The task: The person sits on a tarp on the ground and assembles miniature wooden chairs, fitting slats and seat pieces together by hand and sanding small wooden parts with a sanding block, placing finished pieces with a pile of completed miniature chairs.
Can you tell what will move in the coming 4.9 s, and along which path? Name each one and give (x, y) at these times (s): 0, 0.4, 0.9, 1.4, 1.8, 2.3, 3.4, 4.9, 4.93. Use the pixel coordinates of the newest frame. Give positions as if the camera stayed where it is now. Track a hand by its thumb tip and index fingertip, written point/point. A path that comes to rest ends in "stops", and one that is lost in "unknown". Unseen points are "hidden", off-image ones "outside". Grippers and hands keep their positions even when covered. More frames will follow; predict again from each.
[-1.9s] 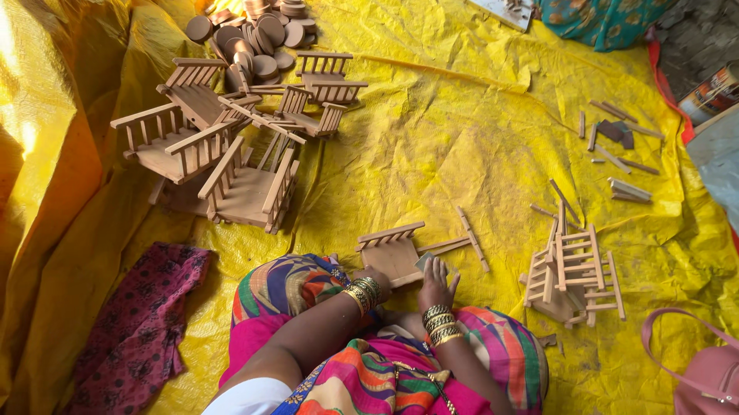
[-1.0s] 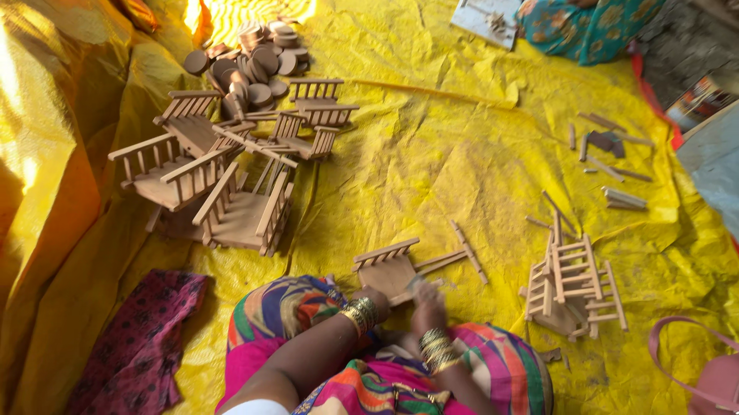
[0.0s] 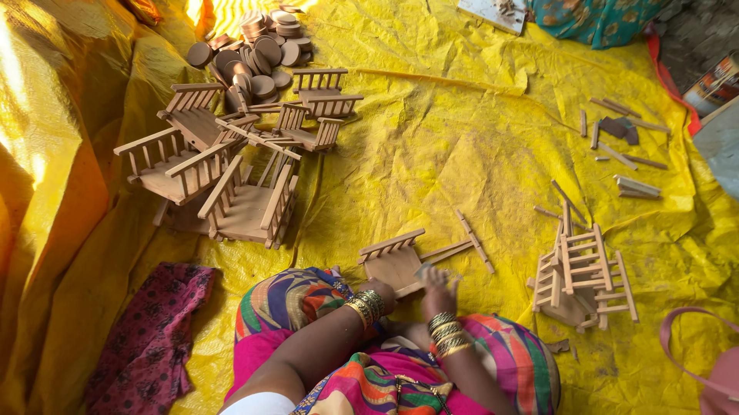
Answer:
small grey sandpaper piece: (423, 273) (407, 282) (406, 284) (404, 285) (421, 278) (423, 276) (456, 281) (468, 272) (467, 272)
left hand: (395, 302)/(384, 289) (396, 303)/(384, 288) (393, 303)/(388, 291) (397, 303)/(393, 291) (398, 303)/(389, 291) (403, 299)/(394, 271) (383, 286)/(364, 294) (396, 256)/(387, 248) (397, 254)/(388, 245)
right hand: (429, 290)/(424, 264) (419, 298)/(412, 271) (415, 297)/(409, 272) (416, 296)/(409, 272) (426, 291)/(420, 265) (423, 294)/(420, 268) (456, 289)/(457, 265) (487, 256)/(475, 268) (487, 255)/(474, 268)

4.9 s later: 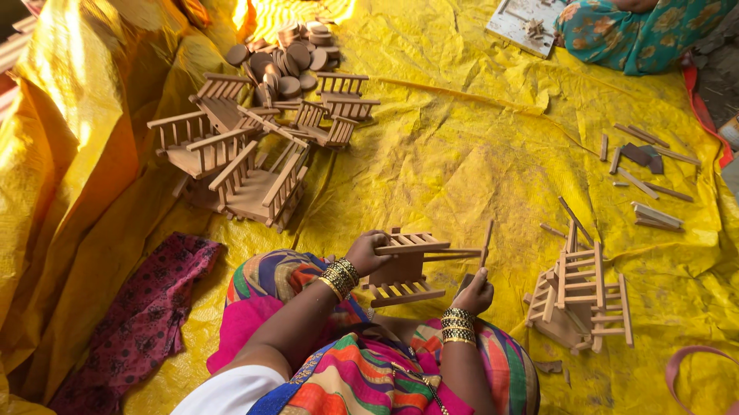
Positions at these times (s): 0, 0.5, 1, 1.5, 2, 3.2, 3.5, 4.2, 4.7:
miniature wooden chair with slatted rails and T-shaped pole: (404, 266) (413, 262) (424, 270) (403, 267) (416, 282) (415, 279) (408, 286) (424, 275) (399, 277)
small grey sandpaper piece: (465, 282) (458, 283) (445, 275) (414, 267) hidden hidden hidden hidden hidden
left hand: (396, 255)/(389, 245) (414, 261)/(410, 246) (426, 278)/(425, 258) (389, 272)/(387, 251) (400, 303)/(413, 254) (407, 289)/(405, 245) (405, 289)/(408, 253) (388, 296)/(395, 251) (384, 293)/(396, 249)
right hand: (487, 267)/(474, 280) (482, 265)/(470, 276) (465, 252)/(459, 265) (425, 247)/(427, 254) (433, 255)/(438, 264) (444, 246)/(444, 257) (425, 248)/(427, 254) (406, 253)/(408, 260) (414, 256)/(417, 260)

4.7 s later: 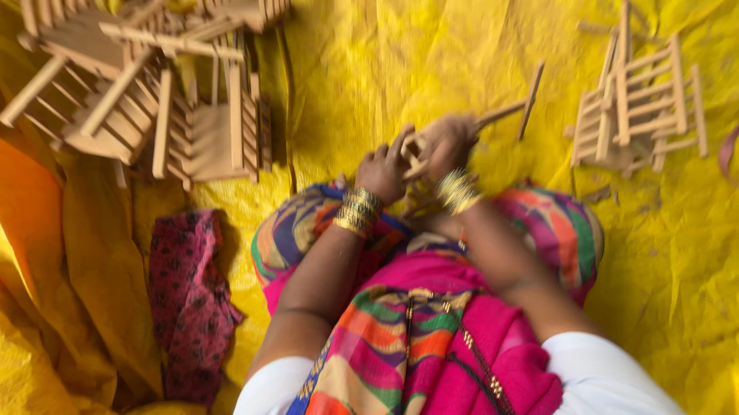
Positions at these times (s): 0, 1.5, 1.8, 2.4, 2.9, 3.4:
miniature wooden chair with slatted rails and T-shaped pole: (418, 159) (437, 148) (441, 155) (440, 156) (446, 145) (451, 143)
left hand: (406, 180)/(404, 129) (428, 168)/(413, 114) (427, 164)/(414, 115) (434, 164)/(417, 119) (440, 168)/(420, 118) (443, 175)/(428, 111)
right hand: (429, 130)/(432, 133) (480, 84)/(479, 96) (426, 125)/(431, 128) (428, 117)/(435, 117) (468, 84)/(479, 100) (491, 63)/(499, 81)

